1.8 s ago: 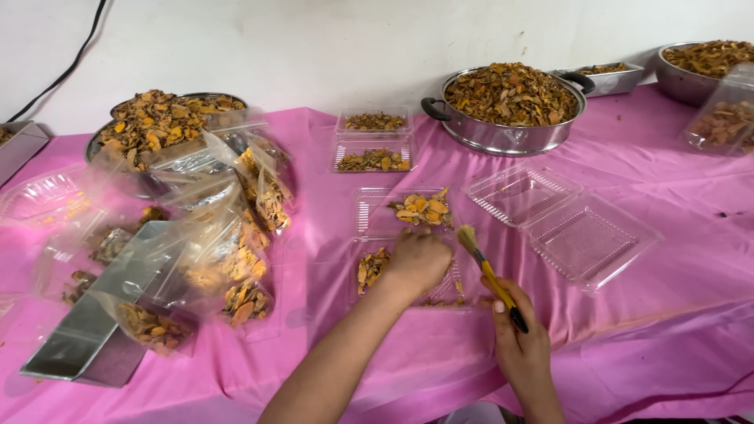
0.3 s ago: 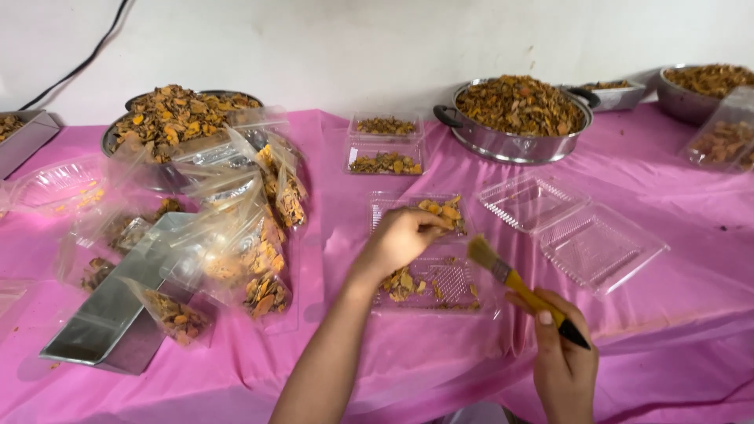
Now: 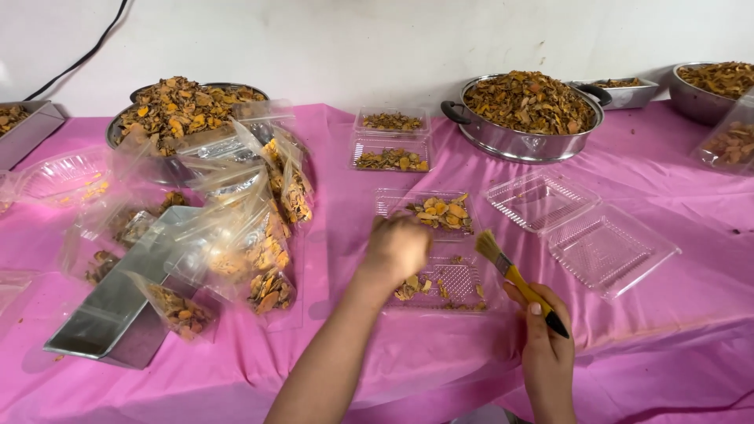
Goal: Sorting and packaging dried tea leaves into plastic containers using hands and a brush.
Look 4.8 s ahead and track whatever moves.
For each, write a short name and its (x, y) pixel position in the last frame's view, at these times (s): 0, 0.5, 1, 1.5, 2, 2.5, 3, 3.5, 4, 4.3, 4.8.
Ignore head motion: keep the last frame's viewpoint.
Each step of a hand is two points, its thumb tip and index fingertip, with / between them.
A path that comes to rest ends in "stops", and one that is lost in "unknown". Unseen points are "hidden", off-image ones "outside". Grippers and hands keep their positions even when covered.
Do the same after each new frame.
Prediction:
yellow-handled brush with black tip: (520, 283) (511, 285) (516, 288) (515, 287) (514, 287) (523, 287) (506, 288) stops
left hand: (410, 248)/(414, 255) (442, 264)/(447, 265) (433, 288)/(430, 285) (473, 290)/(462, 293) (484, 307)/(480, 294) (471, 261)/(454, 274) (457, 237)/(454, 248) (393, 246)/(394, 258) (475, 306)/(481, 298) (467, 282)/(467, 288) (474, 300)/(466, 298)
right hand: (536, 306)/(531, 289) (521, 311)/(521, 287) (529, 311)/(526, 289) (527, 311)/(525, 288) (524, 312)/(523, 289) (537, 314)/(534, 290) (528, 317)/(526, 293) (522, 305)/(522, 287) (516, 307)/(516, 289) stops

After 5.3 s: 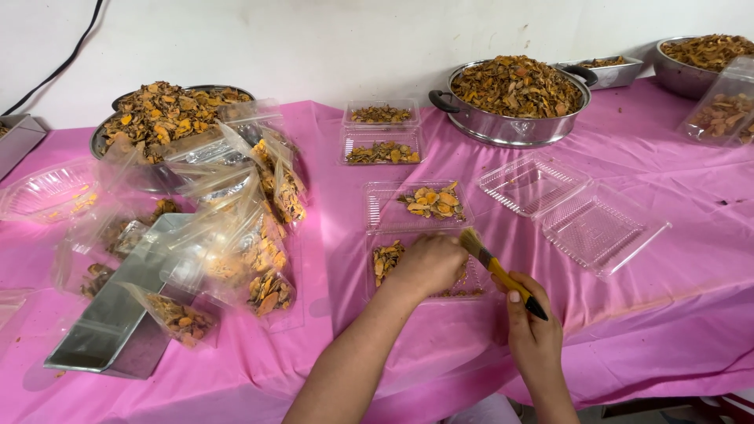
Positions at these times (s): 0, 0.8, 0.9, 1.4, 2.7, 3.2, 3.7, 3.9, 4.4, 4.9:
yellow-handled brush with black tip: (502, 274) (535, 273) (513, 278) (513, 274) (519, 281) (505, 274) (497, 278) stops
left hand: (453, 266)/(447, 270) (452, 239)/(457, 247) (459, 236)/(461, 243) (406, 231)/(403, 245) (449, 228)/(440, 239) (410, 251)/(417, 258) (441, 302)/(453, 294) (458, 302)/(468, 297) (467, 301)/(480, 294) (470, 296)/(474, 293)
right hand: (515, 294)/(514, 275) (549, 306)/(549, 281) (526, 304)/(526, 279) (527, 297)/(524, 277) (530, 312)/(525, 283) (519, 295)/(515, 276) (511, 297)/(505, 278) stops

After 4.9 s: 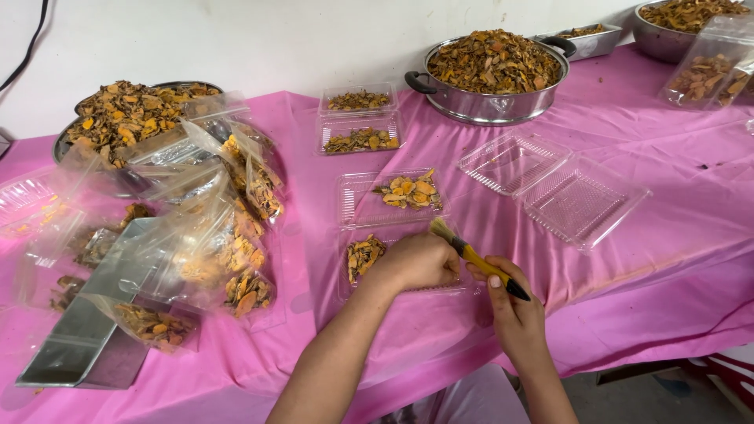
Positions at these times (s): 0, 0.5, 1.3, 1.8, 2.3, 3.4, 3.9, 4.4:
yellow-handled brush with black tip: (478, 260) (483, 272) (476, 260) (452, 263) (486, 247) (455, 233) stops
left hand: (453, 279)/(457, 276) (437, 231)/(442, 234) (362, 227)/(360, 240) (325, 234)/(343, 237) (334, 229)/(346, 220) (352, 209)/(351, 200) (352, 324)/(365, 337) unknown
right hand: (493, 278)/(487, 260) (503, 296)/(500, 273) (487, 281)/(479, 261) (463, 288)/(462, 263) (494, 275)/(490, 249) (478, 253)/(478, 223) (509, 241)/(500, 228) (514, 246)/(508, 236)

